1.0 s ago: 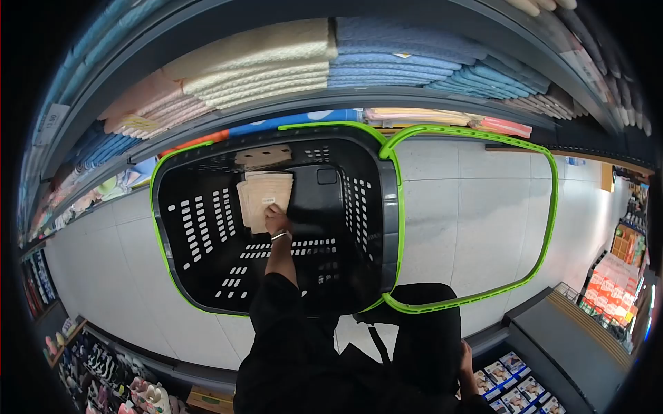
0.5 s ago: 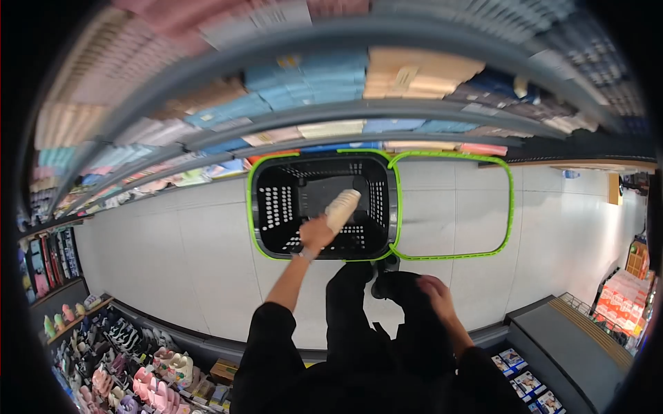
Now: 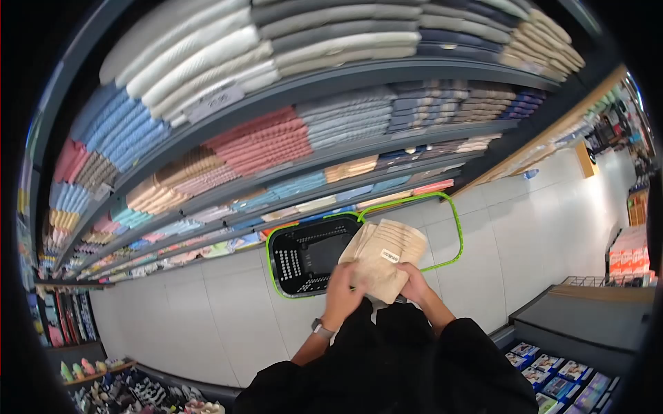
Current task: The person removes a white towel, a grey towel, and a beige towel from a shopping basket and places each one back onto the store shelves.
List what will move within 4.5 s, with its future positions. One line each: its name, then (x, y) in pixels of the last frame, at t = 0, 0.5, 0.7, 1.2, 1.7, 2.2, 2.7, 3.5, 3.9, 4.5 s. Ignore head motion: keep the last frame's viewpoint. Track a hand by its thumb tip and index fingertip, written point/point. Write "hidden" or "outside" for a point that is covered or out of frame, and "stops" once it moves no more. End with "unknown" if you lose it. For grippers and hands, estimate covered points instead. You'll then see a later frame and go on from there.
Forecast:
beige folded towel: (382, 260) (483, 267) (516, 256) (528, 222) (598, 137) (596, 70) (585, 50) (574, 38) (596, 57) (585, 46)
left hand: (366, 281)/(358, 264) (468, 263)/(463, 244) (506, 255)/(499, 238) (512, 199)/(508, 197) (599, 124)/(590, 107) (589, 46)/(581, 39) (572, 19)/(562, 12) outside (587, 49)/(583, 38) (581, 67)/(585, 58)
right hand: (399, 265)/(386, 258) (499, 274)/(485, 260) (532, 260)/(522, 246) (550, 226)/(540, 208) (611, 143)/(600, 127) (615, 89)/(604, 76) (605, 81)/(599, 67) (598, 67)/(589, 49) (598, 81)/(602, 66) (587, 57)/(588, 48)

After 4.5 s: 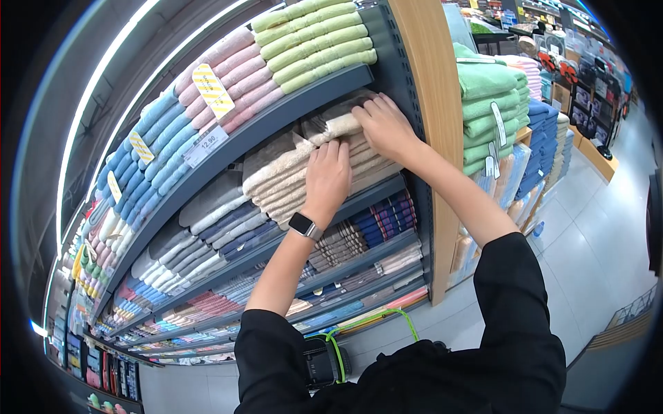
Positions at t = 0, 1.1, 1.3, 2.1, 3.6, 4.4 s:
left hand: (346, 162)/(345, 142) (318, 168)/(308, 146) (320, 168)/(311, 146) (317, 166)/(308, 139) (327, 149)/(325, 131) (318, 165)/(312, 139)
right hand: (368, 122)/(359, 109) (324, 143)/(327, 137) (310, 121)/(315, 117) (319, 98)/(315, 85) (332, 106)/(337, 97) (342, 102)/(349, 96)

